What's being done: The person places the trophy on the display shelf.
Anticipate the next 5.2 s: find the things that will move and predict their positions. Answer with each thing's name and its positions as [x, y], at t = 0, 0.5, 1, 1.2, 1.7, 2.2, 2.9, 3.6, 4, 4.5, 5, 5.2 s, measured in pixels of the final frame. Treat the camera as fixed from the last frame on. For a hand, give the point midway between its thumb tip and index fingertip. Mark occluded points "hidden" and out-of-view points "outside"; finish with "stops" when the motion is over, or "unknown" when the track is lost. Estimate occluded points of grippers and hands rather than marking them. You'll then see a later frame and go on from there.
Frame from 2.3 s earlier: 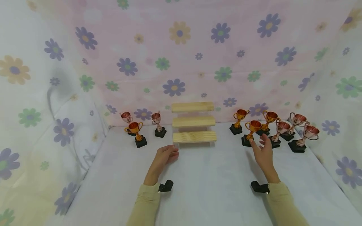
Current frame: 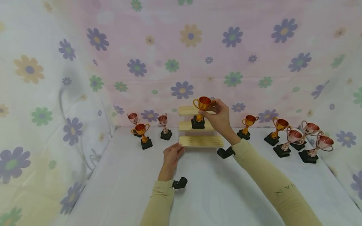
gold trophy with black base: [201, 113] [187, 99] [185, 96] stops
gold trophy with black base: [247, 127] [247, 127] [247, 127] [247, 127] [247, 127] [247, 127] [247, 127] [247, 119] [245, 122] [242, 127] [233, 123] [225, 118]
right hand: [200, 109] [183, 92] [181, 90] [182, 91] [190, 96] [218, 95] [248, 115] [246, 115] [241, 119] [238, 125] [230, 120] [222, 114]

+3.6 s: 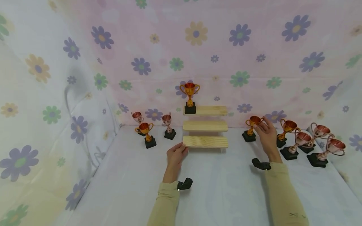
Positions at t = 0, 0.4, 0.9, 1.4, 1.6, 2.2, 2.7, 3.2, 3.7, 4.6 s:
gold trophy with black base: [252, 128] [250, 131] [247, 137] [236, 132] [228, 126] [210, 101] [205, 97] stops
right hand: [255, 121] [248, 125] [245, 131] [235, 126] [227, 120] [208, 93] [203, 89] [201, 90] [204, 96] [282, 136]

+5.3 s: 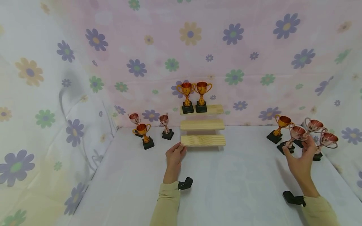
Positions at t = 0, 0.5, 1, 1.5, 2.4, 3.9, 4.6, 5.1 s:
rose-gold trophy with black base: [292, 140] [294, 140] [294, 140] [285, 146] [237, 142] [219, 96] [216, 97] [216, 97]
right hand: [293, 140] [295, 135] [293, 132] [283, 140] [236, 137] [218, 88] [212, 90] [213, 92]

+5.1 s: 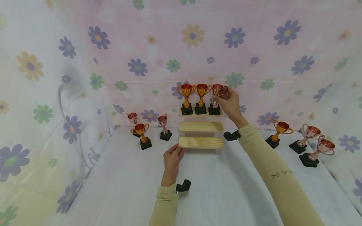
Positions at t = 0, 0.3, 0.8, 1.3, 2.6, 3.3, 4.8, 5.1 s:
gold trophy with black base: [278, 134] [278, 134] [278, 134] [278, 134] [270, 135] [247, 140] [188, 116] [187, 116]
right hand: [212, 94] [219, 95] [266, 96] [279, 118] [269, 130] [245, 136] [184, 110] [183, 109]

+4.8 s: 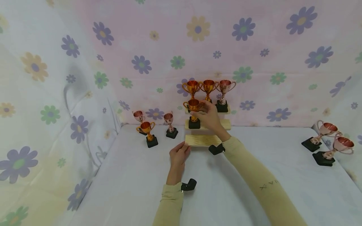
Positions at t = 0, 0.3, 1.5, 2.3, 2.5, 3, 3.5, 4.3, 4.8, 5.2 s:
rose-gold trophy with black base: [336, 153] [336, 153] [336, 153] [336, 153] [336, 153] [334, 155] [318, 157] [243, 139] [213, 115] [209, 115]
right hand: [190, 108] [189, 107] [271, 115] [353, 137] [352, 140] [332, 144] [314, 151] [240, 134] [210, 109] [205, 106]

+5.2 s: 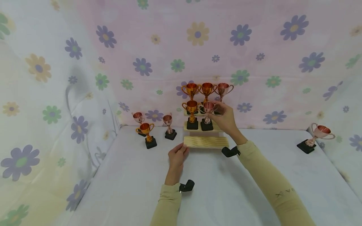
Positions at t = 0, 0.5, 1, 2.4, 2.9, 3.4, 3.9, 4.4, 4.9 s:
rose-gold trophy with black base: [314, 139] [314, 139] [314, 139] [314, 138] [310, 138] [278, 139] [243, 125] [225, 116] [222, 115]
right hand: [204, 108] [203, 107] [207, 111] [317, 130] [308, 128] [275, 133] [241, 120] [224, 109] [220, 107]

